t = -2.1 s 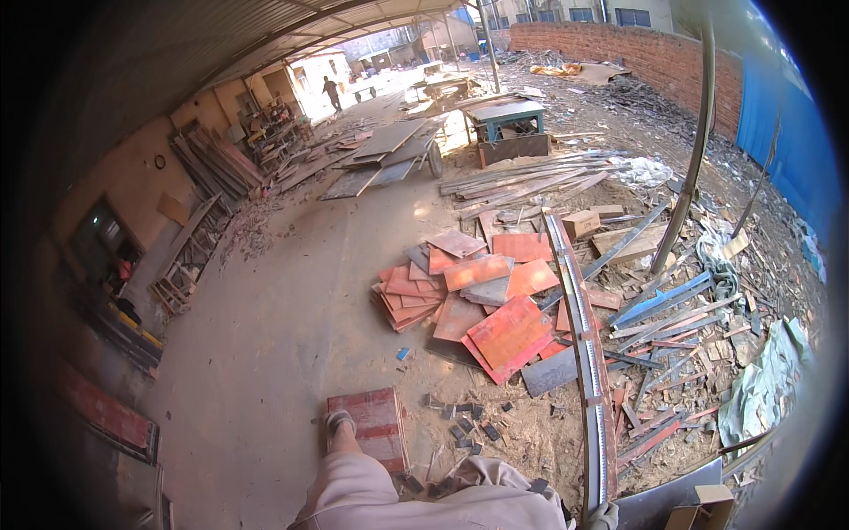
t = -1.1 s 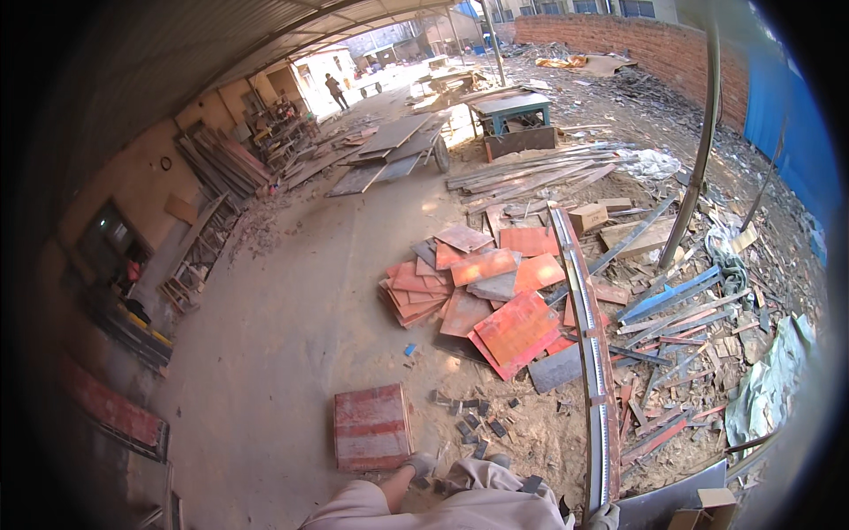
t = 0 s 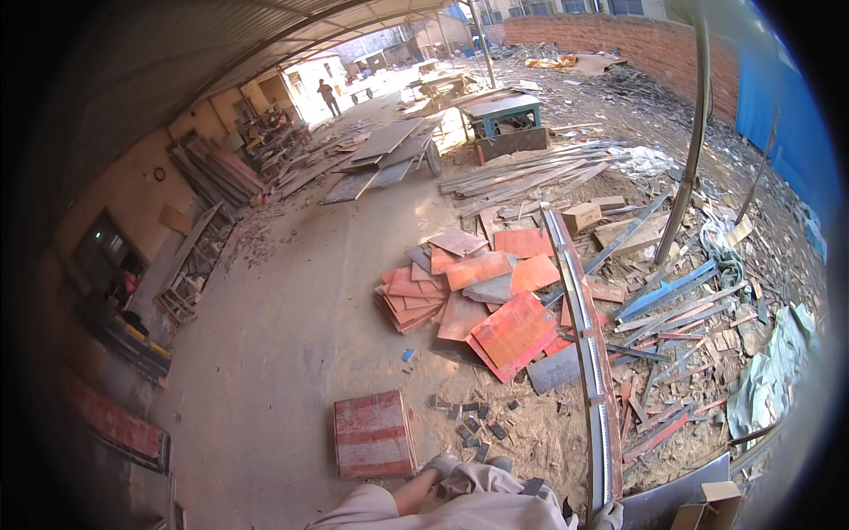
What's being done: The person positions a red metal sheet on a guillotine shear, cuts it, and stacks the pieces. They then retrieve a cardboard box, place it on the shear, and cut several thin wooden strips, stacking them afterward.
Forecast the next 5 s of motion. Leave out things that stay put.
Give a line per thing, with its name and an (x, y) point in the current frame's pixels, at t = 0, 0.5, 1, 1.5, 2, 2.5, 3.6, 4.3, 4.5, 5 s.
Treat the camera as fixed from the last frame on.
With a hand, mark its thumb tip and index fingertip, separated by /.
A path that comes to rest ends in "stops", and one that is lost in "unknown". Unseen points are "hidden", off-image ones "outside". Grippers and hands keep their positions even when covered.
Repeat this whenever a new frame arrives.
bundle of long black plywood strips: hidden hidden hidden hidden hidden (689, 351) (658, 337) (673, 340) (671, 345) (672, 370)
left hand: (459, 476)/(455, 473) (463, 475)/(456, 473) (463, 478)/(458, 473) (466, 480)/(460, 475) (470, 480)/(463, 474) (505, 432)/(500, 426) (627, 343)/(629, 330) (644, 353)/(643, 343) (642, 358)/(642, 346) (667, 376)/(666, 376)
right hand: (611, 503)/(611, 507) (612, 502)/(611, 506) (611, 502)/(611, 505) (610, 505)/(609, 509) (603, 510)/(604, 513) (647, 475)/(647, 474) (711, 437)/(717, 434) stops

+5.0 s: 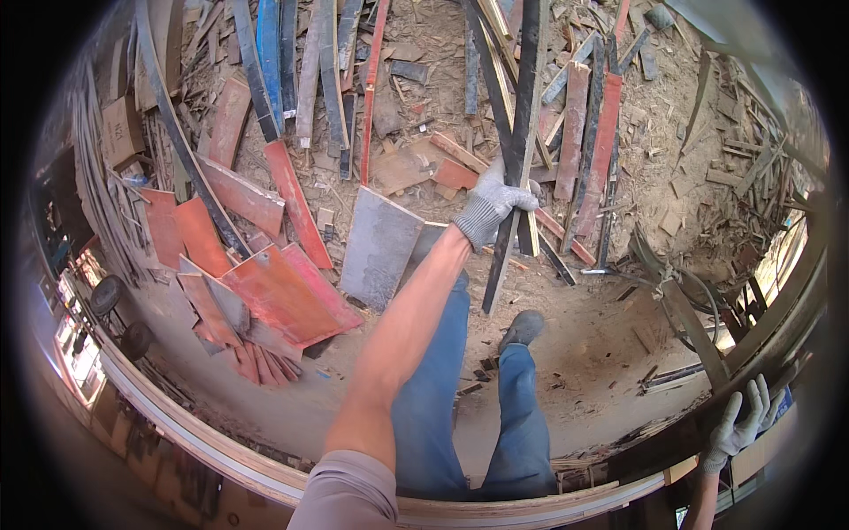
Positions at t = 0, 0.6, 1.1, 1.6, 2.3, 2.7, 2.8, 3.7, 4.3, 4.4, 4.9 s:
bundle of long black plywood strips: (517, 132) (454, 207) (436, 240) (464, 252) (436, 183) (453, 166) (483, 170) hidden outside outside outside
blue-grey plywood strip: (463, 230) (463, 230) (469, 225) (480, 242) (444, 235) (438, 224) (451, 224) hidden hidden hidden hidden
short black plywood strip: (553, 258) (553, 258) (553, 258) (553, 258) (553, 258) (553, 258) (553, 258) (544, 249) (601, 461) (602, 471) (605, 514)
dark blue-black plywood strip: hidden (528, 104) (528, 104) (528, 104) (537, 44) (505, 98) (488, 98) hidden hidden hidden hidden
reddish-brown plywood slat: (572, 132) (572, 132) (572, 132) (572, 132) (572, 132) (576, 107) (544, 101) hidden hidden hidden hidden
left hand: (529, 197)/(520, 163) (494, 249)/(473, 215) (466, 259)/(453, 256) (491, 268)/(464, 249) (507, 271)/(479, 242) (508, 255)/(477, 221) (521, 254)/(489, 220) outside outside outside outside
right hand: (743, 393)/(754, 380) (743, 376)/(756, 365) (519, 254)/(518, 237) (534, 309)/(541, 308) (516, 132)/(541, 124) (550, 163)/(577, 144) (526, 167)/(537, 148) (616, 528)/(623, 505) outside outside outside

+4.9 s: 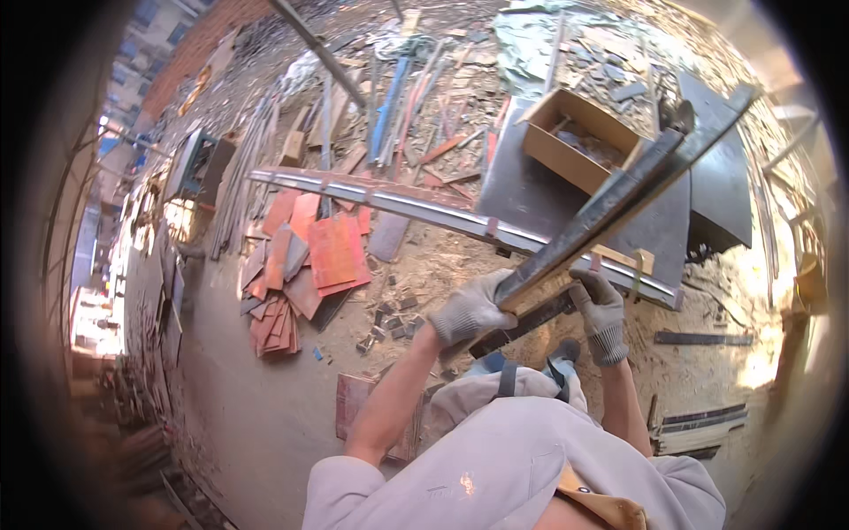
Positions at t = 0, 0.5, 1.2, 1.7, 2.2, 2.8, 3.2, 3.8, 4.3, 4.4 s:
bundle of long black plywood strips: (604, 219) (713, 244) (683, 211) (640, 186) (741, 179) stops
blue-grey plywood strip: hidden hidden (634, 284) (680, 260) (698, 240) (730, 264) (732, 281) (740, 284) (744, 297) (745, 296)
short black plywood strip: (527, 321) (645, 340) (610, 291) (658, 293) (656, 281) (663, 252) (670, 264) (673, 270) (669, 276) (669, 275)
left hand: (525, 324)/(535, 294) (658, 315)/(648, 290) (653, 263)/(646, 249) (588, 223)/(582, 194) (657, 227)/(655, 223) (685, 215)/(682, 226) (707, 230)/(694, 235) (731, 257)/(722, 264) (707, 226)/(698, 233) (706, 226)/(698, 235)
right hand: (584, 291)/(582, 280) (728, 309)/(721, 299) (668, 232)/(661, 232) (715, 267)/(711, 263) (723, 270)/(719, 270) (727, 271)/(727, 268) (728, 277)/(726, 275) (726, 281)/(732, 268) (729, 296)/(730, 286) (729, 297)/(730, 286)

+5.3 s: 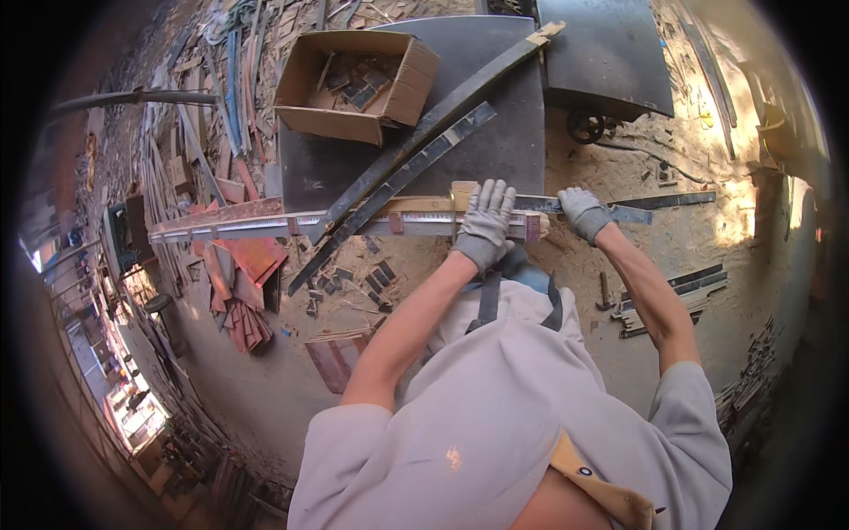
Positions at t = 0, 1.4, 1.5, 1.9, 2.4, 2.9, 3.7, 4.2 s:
bundle of long black plywood strips: (414, 148) (414, 148) (414, 148) (428, 159) (439, 169) (418, 207) (354, 183) (405, 0)
blue-grey plywood strip: (557, 207) (582, 204) (580, 206) (575, 221) (564, 222) (566, 227) (584, 264) (568, 193)
short black plywood strip: (520, 203) (542, 199) (543, 203) (541, 218) (536, 218) (543, 224) (538, 204) (536, 193)
sliding saw table with ruler fence: (418, 132) (432, 116) (426, 117) (432, 133) stops
left hand: (520, 245)/(517, 192) (526, 228)/(534, 193) (524, 231)/(532, 195) (519, 247)/(526, 209) (517, 236)/(520, 211) (516, 243)/(519, 212) (536, 229)/(539, 210) (515, 220)/(521, 187)
right hand: (571, 213)/(570, 205) (583, 208)/(581, 198) (585, 210)/(580, 194) (536, 96)/(512, 69) (510, 119)/(498, 99) (485, 178)/(474, 151) (416, 199)/(411, 172) (565, 173)/(570, 163)

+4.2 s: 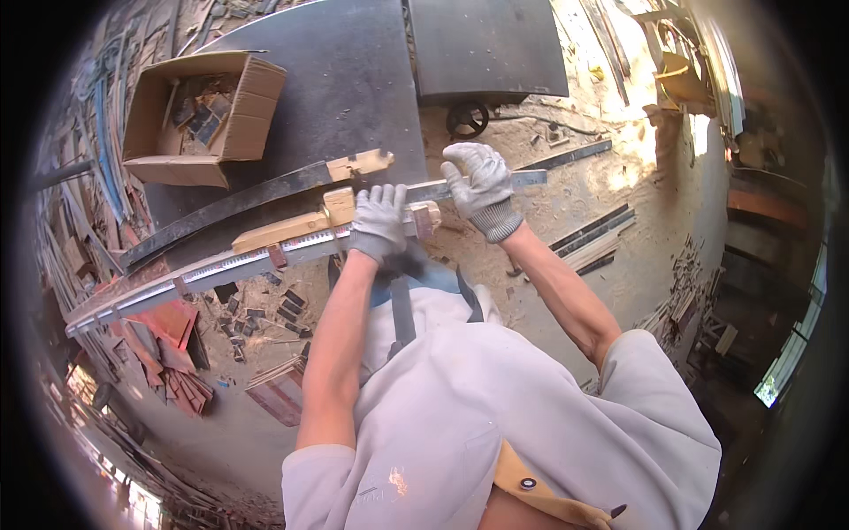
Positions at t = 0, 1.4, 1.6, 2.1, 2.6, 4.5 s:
blue-grey plywood strip: (451, 188) outside outside outside outside outside
short black plywood strip: (414, 193) outside outside outside outside outside
sliding saw table with ruler fence: (299, 126) outside outside stops
left hand: (397, 230)/(396, 192) (395, 14)/outside (402, 12)/outside (399, 17)/outside (391, 17)/outside (389, 7)/outside
right hand: (444, 169)/(449, 156) (512, 105)/(514, 108) (533, 103)/(528, 110) (495, 111)/(494, 111) (510, 112)/(500, 121) (523, 95)/(516, 94)

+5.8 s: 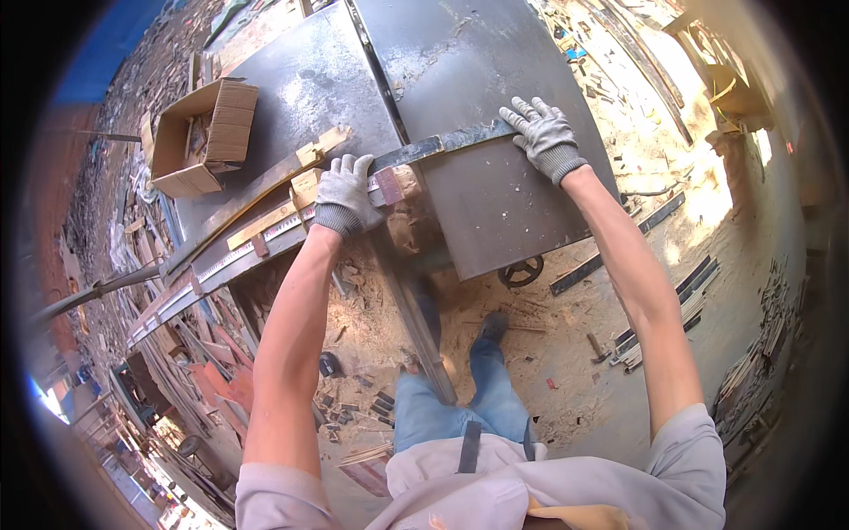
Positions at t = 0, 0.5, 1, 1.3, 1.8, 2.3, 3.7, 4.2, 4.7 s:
blue-grey plywood strip: (444, 143) (482, 127) (467, 196) (455, 249) (436, 265) (411, 162) (471, 326) (454, 359) (353, 394)
short black plywood strip: (391, 158) (365, 127) (396, 221) (415, 277) (416, 273) (380, 174) (449, 364) (437, 371) (230, 328)
sliding saw table with ruler fence: (292, 119) (281, 95) (295, 178) (310, 221) (316, 214) (286, 145) (301, 316) (315, 351) (315, 351)
open cardboard box: (202, 138) (202, 138) (202, 138) (202, 138) (202, 138) (202, 138) (202, 138) (202, 138) (263, 282)
left hand: (387, 206)/(368, 158) (371, 168)/(354, 122) (405, 263)/(371, 206) (426, 307)/(383, 264) (421, 307)/(401, 262) (385, 213)/(365, 167) (444, 401)/(432, 365) (445, 394)/(430, 378) (201, 347)/(209, 341)
right hand: (517, 140)/(506, 109) (536, 139)/(529, 115) (531, 190)/(524, 191) (522, 217)/(516, 218) (477, 253)/(472, 238) (469, 153)/(462, 138) (485, 340)/(482, 343) (469, 377)/(449, 374) (378, 409)/(386, 396)

